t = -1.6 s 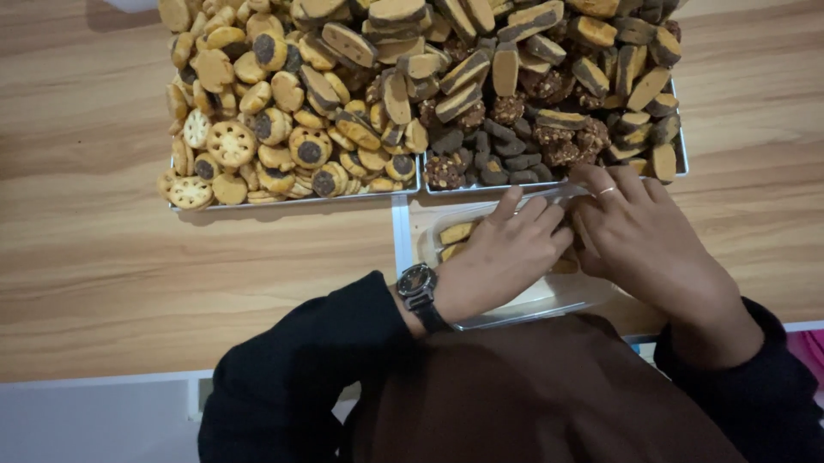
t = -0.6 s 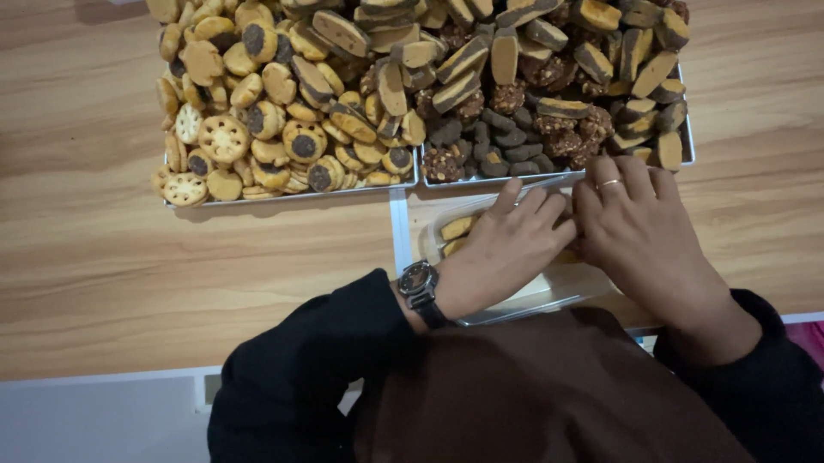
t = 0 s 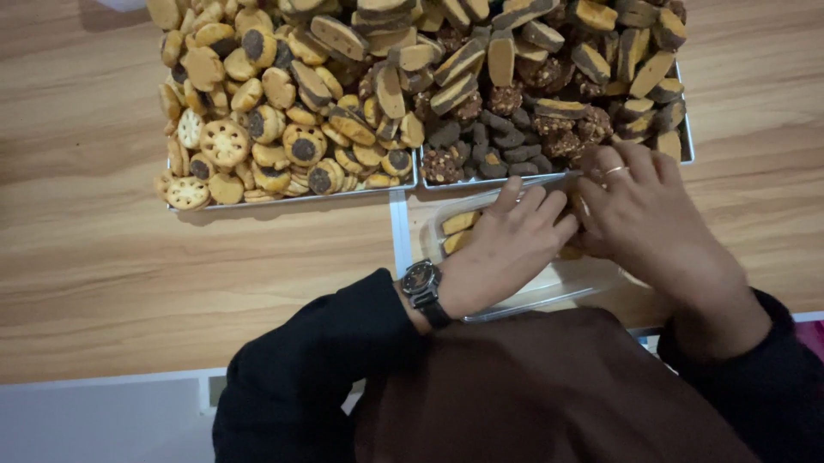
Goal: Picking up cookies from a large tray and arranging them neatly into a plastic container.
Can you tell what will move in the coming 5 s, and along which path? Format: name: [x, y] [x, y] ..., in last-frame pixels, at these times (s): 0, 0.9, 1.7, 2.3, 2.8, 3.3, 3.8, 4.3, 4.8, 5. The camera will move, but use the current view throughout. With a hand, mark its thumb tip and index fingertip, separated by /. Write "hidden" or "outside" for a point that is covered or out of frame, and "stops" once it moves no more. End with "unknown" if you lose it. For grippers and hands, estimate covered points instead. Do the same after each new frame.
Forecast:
clear plastic container: [525, 251] [527, 248] [527, 245] [524, 246] [519, 247] [514, 244] [508, 242] [512, 237] stops
left hand: [551, 220]/[555, 228] [556, 224]/[556, 231] [553, 236]/[553, 248] [543, 224]/[560, 227] [505, 246]/[521, 226] [496, 283]/[513, 227] [454, 253]/[463, 223] [457, 252]/[469, 229] [463, 267]/[478, 208] [458, 242]/[465, 210]
right hand: [569, 236]/[584, 192] [576, 213]/[590, 192] [582, 213]/[573, 182] [588, 248]/[576, 211] [578, 229]/[573, 214] [567, 251]/[571, 216] [512, 248]/[509, 221] [517, 246]/[526, 229] [511, 246]/[497, 209] [513, 245]/[497, 207]

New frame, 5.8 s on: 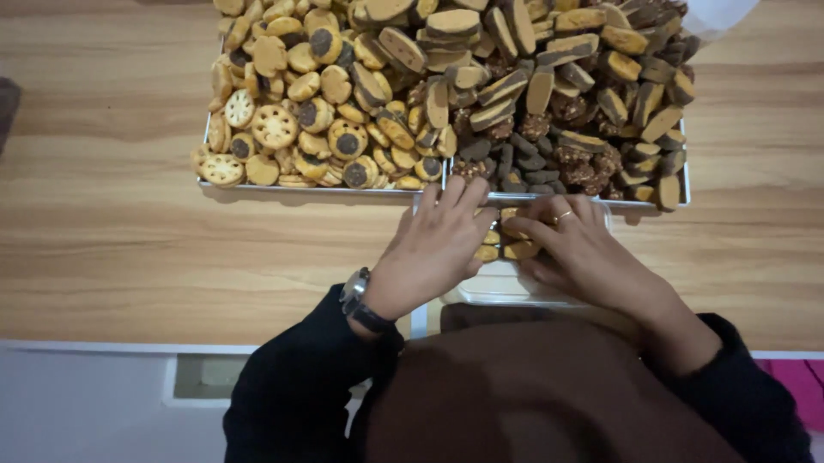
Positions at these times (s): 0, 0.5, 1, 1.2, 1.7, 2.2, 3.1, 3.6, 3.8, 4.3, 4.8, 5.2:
oblong chocolate-edged cookie: [582, 141] [582, 141] [585, 140] [587, 143] [486, 285] [486, 279] [487, 267] stops
oblong chocolate-edged cookie: [662, 123] [662, 123] [662, 123] [662, 123] [662, 123] [662, 123] [662, 123] [662, 121] [653, 126] [525, 268] [518, 269] [517, 271]
left hand: [475, 265]/[486, 217] [527, 253]/[534, 268] [522, 253]/[539, 239] [501, 220]/[517, 208] [481, 242]/[486, 222] [489, 285]/[482, 261] [483, 260]/[503, 247] [478, 265]/[513, 229] [475, 260]/[515, 225] [482, 267]/[506, 214] [477, 271]/[495, 230] [483, 282]/[498, 225]
right hand: [524, 269]/[511, 226] [620, 155]/[618, 126] [605, 149]/[602, 141] [618, 152]/[610, 137] [512, 290]/[490, 280] [506, 282]/[498, 277] [695, 133]/[704, 108] [670, 133]/[694, 111] [668, 137]/[682, 122] [536, 280]/[535, 268] [518, 288]/[513, 270] [520, 287]/[515, 269]

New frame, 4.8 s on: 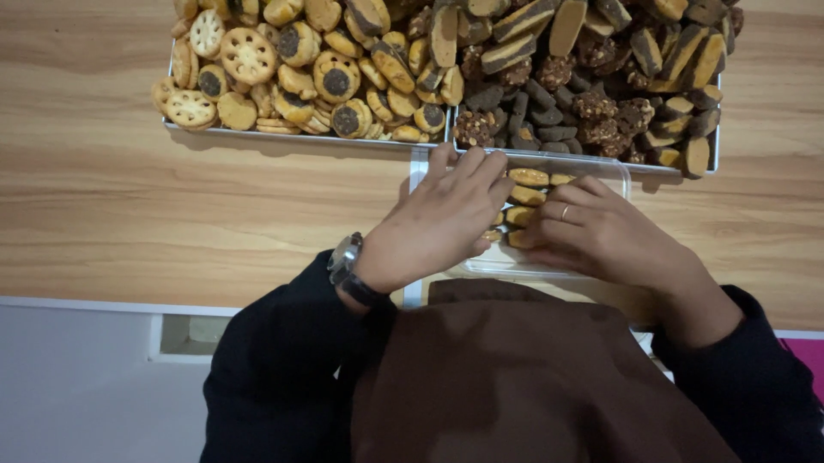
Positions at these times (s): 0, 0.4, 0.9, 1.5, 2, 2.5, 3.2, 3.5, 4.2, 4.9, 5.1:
left hand: [477, 239]/[500, 194] [483, 250]/[503, 189] [480, 250]/[488, 193] [479, 238]/[485, 197] [480, 242]/[485, 190] [476, 227]/[510, 172] [469, 225]/[484, 211] [479, 193]/[478, 211] [476, 232]/[495, 193] [485, 251]/[512, 184] [517, 257]/[554, 205]
right hand: [521, 259]/[518, 240] [524, 258]/[520, 239] [525, 262]/[514, 207] [533, 257]/[523, 206] [529, 254]/[515, 194] [531, 254]/[528, 203] [528, 259]/[515, 219] [527, 257]/[516, 213] [524, 256]/[516, 213] [528, 267]/[533, 206] [655, 132]/[674, 110]

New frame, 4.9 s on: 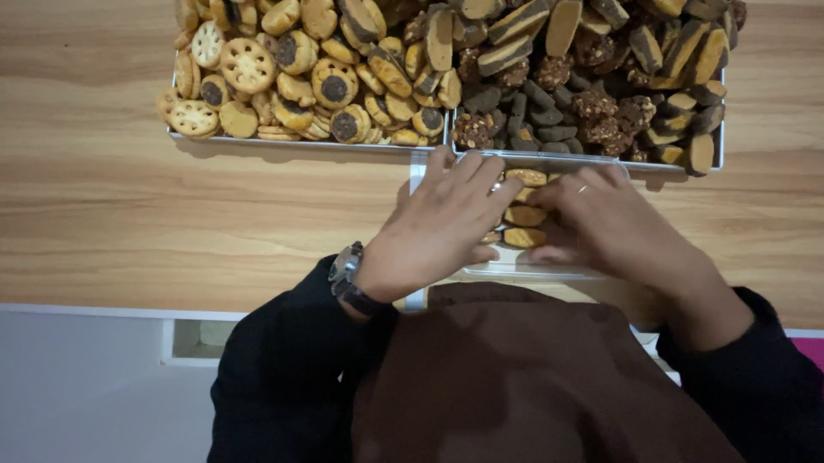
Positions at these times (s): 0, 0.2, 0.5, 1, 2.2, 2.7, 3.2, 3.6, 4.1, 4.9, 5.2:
oblong chocolate-edged cookie: [700, 153] [700, 153] [700, 153] [700, 153] [577, 250] [570, 248] [571, 246] [568, 256] [566, 255] [567, 240] [570, 242]
left hand: [487, 253]/[512, 185] [519, 259]/[555, 206] [506, 232]/[546, 238] [526, 230]/[537, 239] [519, 229]/[535, 237] [524, 230]/[536, 235] [515, 240]/[543, 244] [520, 253]/[533, 260] [523, 240]/[546, 252] [527, 244]/[546, 235] [526, 239]/[544, 234]
right hand: [531, 268]/[535, 206] [657, 130]/[675, 107] [716, 111]/[729, 87] [755, 112]/[765, 103] [593, 255]/[592, 246] [582, 266]/[593, 239] [581, 268]/[589, 233] [579, 249]/[575, 226] [575, 280]/[581, 232] [577, 254]/[588, 225] [576, 255]/[589, 220]

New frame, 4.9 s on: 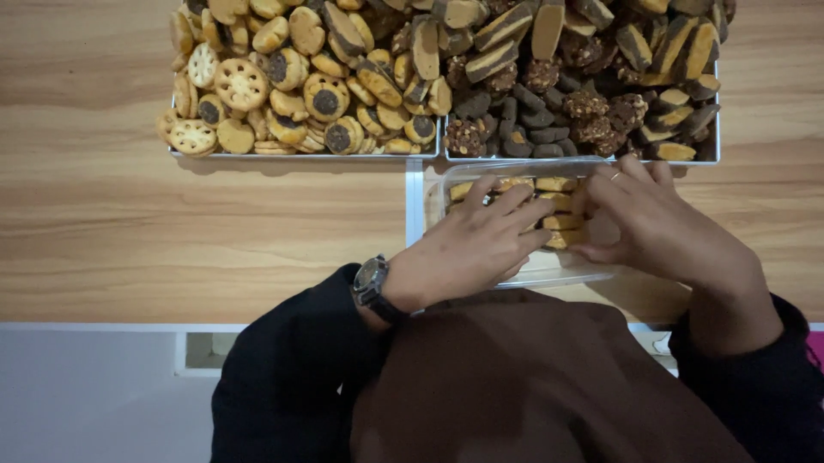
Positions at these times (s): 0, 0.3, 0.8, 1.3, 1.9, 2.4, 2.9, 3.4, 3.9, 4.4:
left hand: [523, 245]/[541, 235] [521, 240]/[539, 234] [522, 246]/[544, 258] stops
right hand: [575, 252]/[584, 224] [574, 254]/[585, 218] [671, 116]/[679, 117] [741, 94]/[734, 70] [698, 88]/[719, 67] [695, 90]/[706, 63] [693, 93]/[705, 60] [689, 91]/[703, 62] [689, 91]/[695, 64] [675, 93]/[682, 72]

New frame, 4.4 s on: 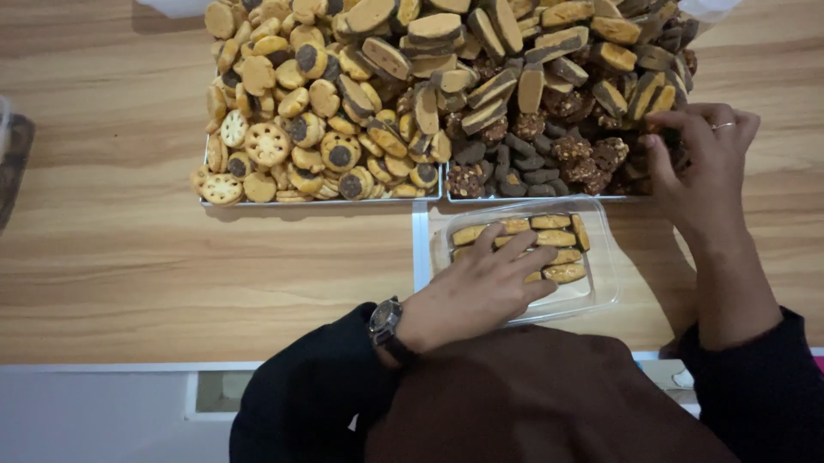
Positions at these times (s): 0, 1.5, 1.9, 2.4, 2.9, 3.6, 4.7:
left hand: [522, 282]/[544, 287] [528, 274]/[534, 289] [527, 272]/[530, 289] [556, 294]/[535, 291] [545, 259]/[563, 267] [557, 256]/[561, 260] [572, 303]/[530, 281]
right hand: [650, 136]/[653, 118] [656, 134]/[651, 152] [639, 143]/[672, 156] [645, 130]/[660, 141] [657, 129]/[678, 162] [678, 133]/[677, 96] [659, 132]/[668, 108]

